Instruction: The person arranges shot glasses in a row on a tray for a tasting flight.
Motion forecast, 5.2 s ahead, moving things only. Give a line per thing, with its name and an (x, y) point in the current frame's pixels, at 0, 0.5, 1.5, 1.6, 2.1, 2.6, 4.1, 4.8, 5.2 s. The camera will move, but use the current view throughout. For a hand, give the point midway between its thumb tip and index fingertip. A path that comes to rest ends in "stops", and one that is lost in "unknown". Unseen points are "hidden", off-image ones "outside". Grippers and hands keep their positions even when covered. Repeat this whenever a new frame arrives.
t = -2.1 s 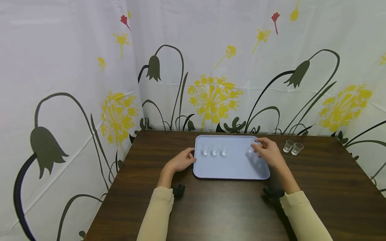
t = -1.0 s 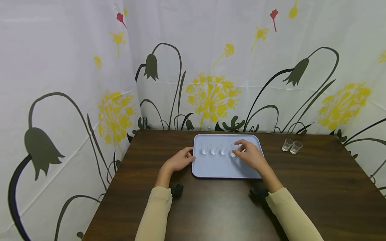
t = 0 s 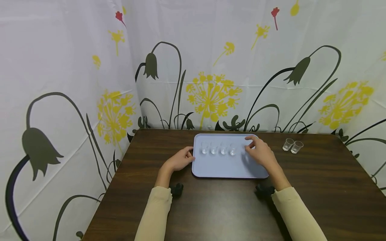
clear shot glass: (288, 145) (288, 145) (288, 145) (288, 144) (287, 145) (285, 145) (266, 145) (254, 148) (249, 150)
right hand: (237, 142) (267, 137) (280, 140) (281, 140) (280, 141) (278, 141) (260, 141) (247, 142) (241, 145)

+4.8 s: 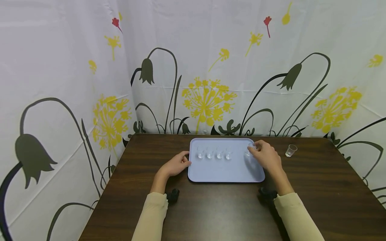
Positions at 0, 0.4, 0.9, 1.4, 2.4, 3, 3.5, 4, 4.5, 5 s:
clear shot glass: (250, 151) (244, 153) (241, 155) stops
right hand: (243, 145) (237, 149) (233, 151) (233, 152) (266, 138) (287, 141) (287, 150) stops

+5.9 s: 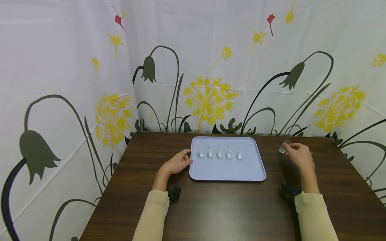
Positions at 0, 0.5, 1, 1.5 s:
clear shot glass: (285, 147) (274, 145) (264, 147) (255, 152)
right hand: (278, 144) (266, 143) (255, 145) (247, 149)

